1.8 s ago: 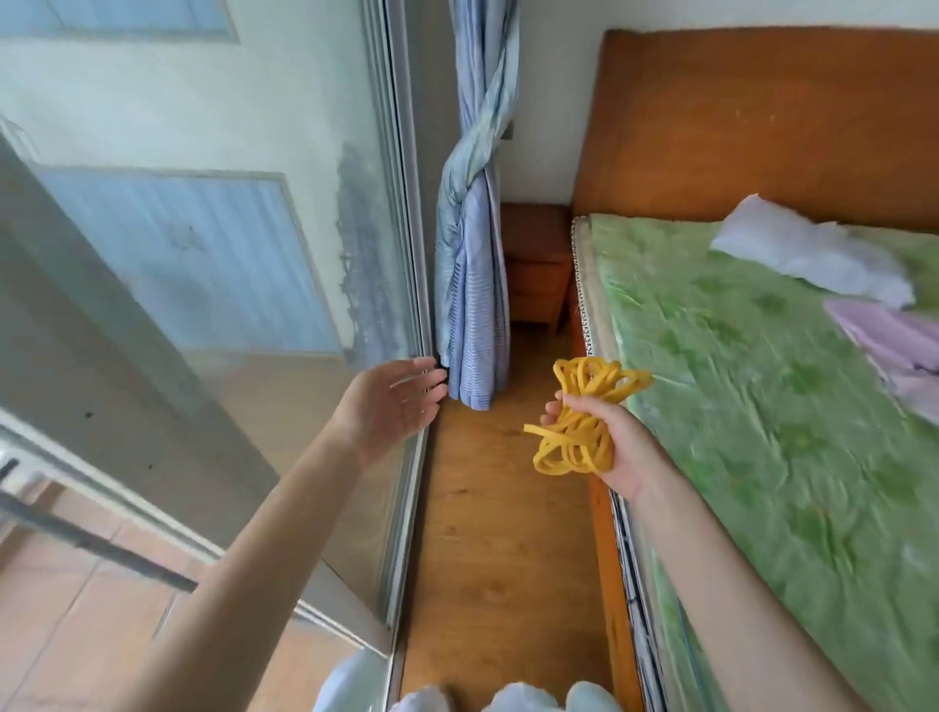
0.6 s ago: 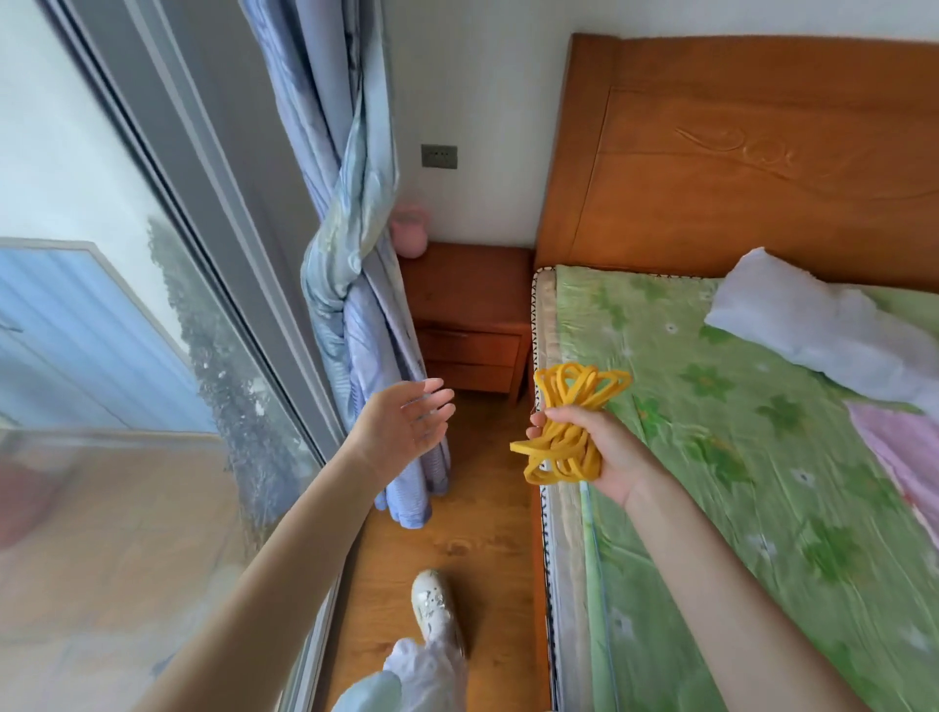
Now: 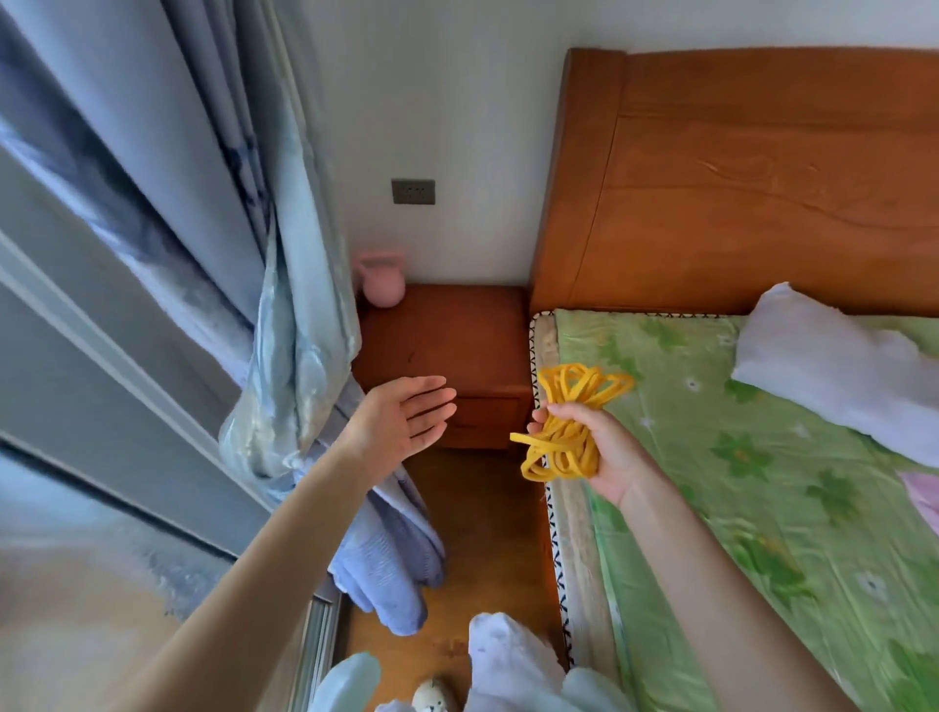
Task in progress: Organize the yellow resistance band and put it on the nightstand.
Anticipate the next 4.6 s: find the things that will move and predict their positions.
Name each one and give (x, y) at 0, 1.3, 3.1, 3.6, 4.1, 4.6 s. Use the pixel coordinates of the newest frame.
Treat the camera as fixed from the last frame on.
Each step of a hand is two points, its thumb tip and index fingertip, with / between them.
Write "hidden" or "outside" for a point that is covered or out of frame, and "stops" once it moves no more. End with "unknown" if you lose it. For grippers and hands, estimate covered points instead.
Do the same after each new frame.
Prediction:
yellow resistance band: (568, 421) (454, 223) hidden (376, 330) (378, 316) (378, 316)
left hand: (423, 381)/(447, 380) (356, 241)/(371, 236) (345, 320)/(352, 315) (345, 309)/(352, 305) (346, 297)/(353, 294) (343, 276)/(352, 273)
right hand: (544, 405)/(536, 398) (441, 235)/(436, 235) unknown

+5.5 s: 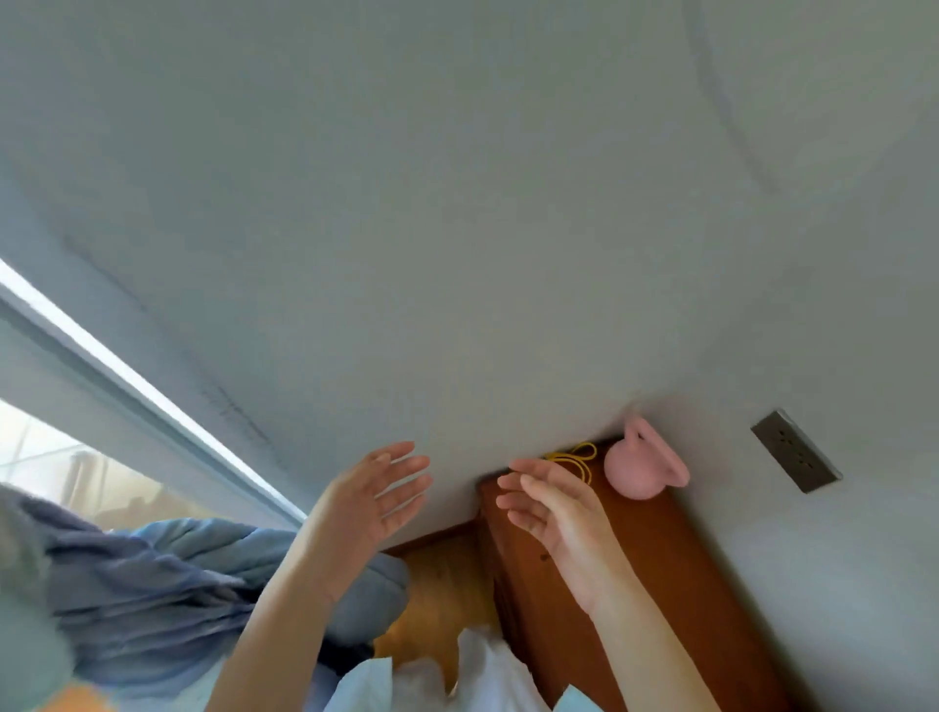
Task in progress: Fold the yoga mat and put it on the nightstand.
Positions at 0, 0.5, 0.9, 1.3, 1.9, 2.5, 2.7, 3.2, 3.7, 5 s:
left hand: (389, 460)/(418, 447) (222, 571)/(270, 533) outside/(133, 675) outside unknown
right hand: (520, 478)/(506, 464) (331, 532)/(306, 526) (189, 654)/(156, 664) outside outside outside unknown

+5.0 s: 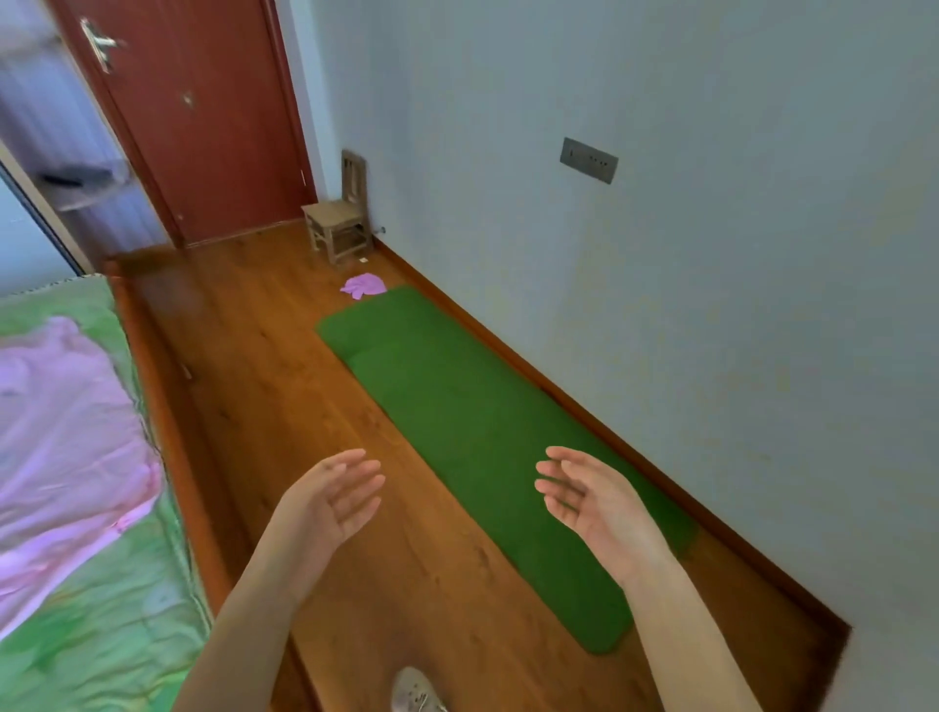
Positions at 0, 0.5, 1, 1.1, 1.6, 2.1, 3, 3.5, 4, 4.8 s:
left hand: (345, 464)/(364, 450) (289, 343)/(304, 338) (283, 263)/(295, 258) (289, 246)/(301, 242) (317, 219)/(327, 216) (314, 183)/(322, 183) (381, 288)/(386, 287) (400, 337)/(404, 337) (393, 377)/(396, 377) (383, 418)/(398, 404)
right hand: (558, 465)/(543, 453) (453, 342)/(441, 335) (421, 247)/(413, 243) (420, 234)/(412, 230) (423, 222)/(415, 217) (392, 206)/(389, 200) (425, 298)/(425, 296) (427, 349)/(426, 346) (411, 379)/(411, 380) (381, 427)/(402, 411)

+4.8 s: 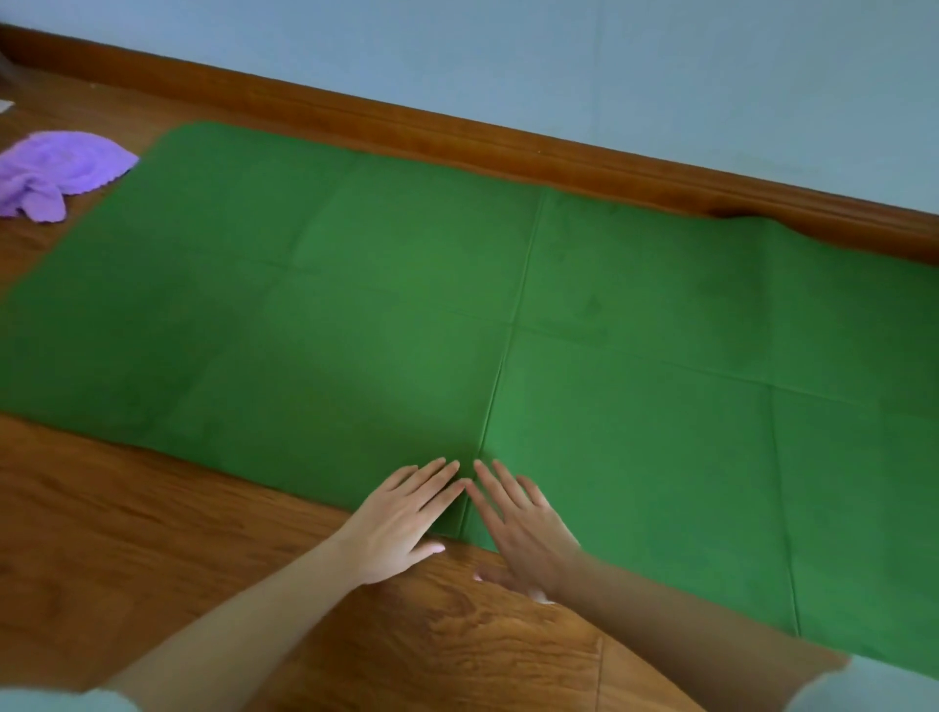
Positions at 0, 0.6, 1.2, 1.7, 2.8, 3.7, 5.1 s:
green and blue yoga mat: (550, 345) (550, 345) (559, 343) (573, 325) (580, 378) (526, 325) (544, 345)
left hand: (446, 559)/(457, 481) (443, 547)/(458, 487) (390, 512)/(437, 468) (416, 412)/(441, 383) (351, 469)/(311, 484) (411, 202)/(418, 169) (482, 400)/(465, 376)
right hand: (470, 596)/(480, 487) (473, 545)/(472, 465) (526, 516)/(492, 462) (591, 472)/(574, 443) (550, 531)/(610, 532) (566, 199)/(568, 202) (526, 419)/(524, 366)

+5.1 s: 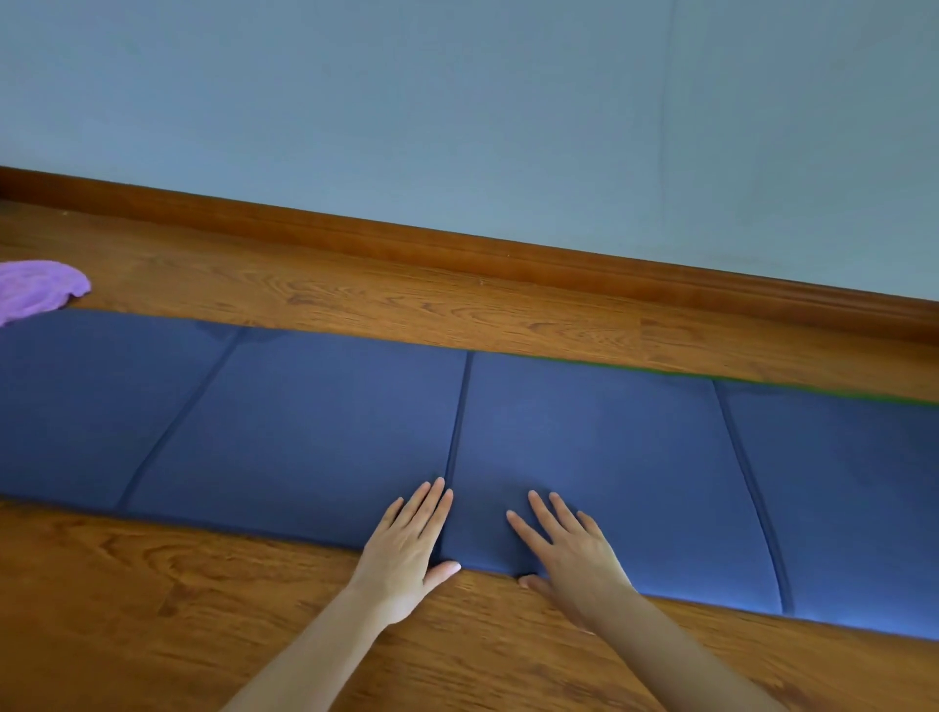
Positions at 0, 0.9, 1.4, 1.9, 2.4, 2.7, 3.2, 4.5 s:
green and blue yoga mat: (528, 462) (534, 467) (517, 530) (468, 522) (475, 521) (484, 518) (488, 517) (674, 544)
left hand: (460, 545)/(441, 507) (382, 541)/(366, 492) (180, 609)/(108, 611) (88, 594)/(35, 632) (38, 541)/(33, 544) (52, 502)/(37, 500) (157, 366)/(176, 356) (587, 420)/(563, 403)
right hand: (512, 565)/(507, 498) (555, 557)/(520, 512) (569, 634)/(589, 643) (434, 675)/(433, 622) (411, 662)/(411, 575) (406, 654)/(423, 560) (482, 592)/(457, 522) (664, 495)/(672, 457)

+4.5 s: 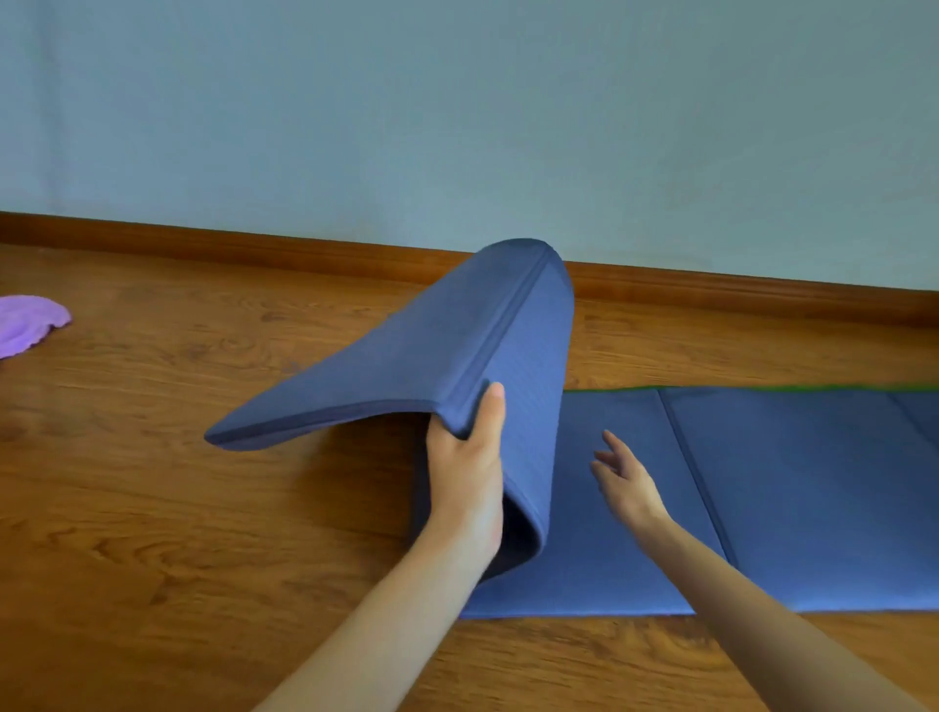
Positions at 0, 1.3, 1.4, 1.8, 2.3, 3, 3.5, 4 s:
green and blue yoga mat: (565, 470) (749, 489) (744, 490) (751, 491) (746, 495) (731, 485) stops
left hand: (496, 382)/(477, 371) (704, 593)/(718, 525) (679, 619)/(700, 552) (650, 553)/(655, 517) (499, 492)/(475, 459) (495, 495)/(469, 465) (505, 498)/(486, 464) (598, 565)/(584, 521)
right hand: (594, 458)/(603, 427) (852, 572)/(859, 575) (845, 562)/(844, 567) (834, 575)/(843, 567) (823, 605)/(842, 608) (812, 577)/(840, 589) (819, 530)/(869, 487) (622, 558)/(623, 526)

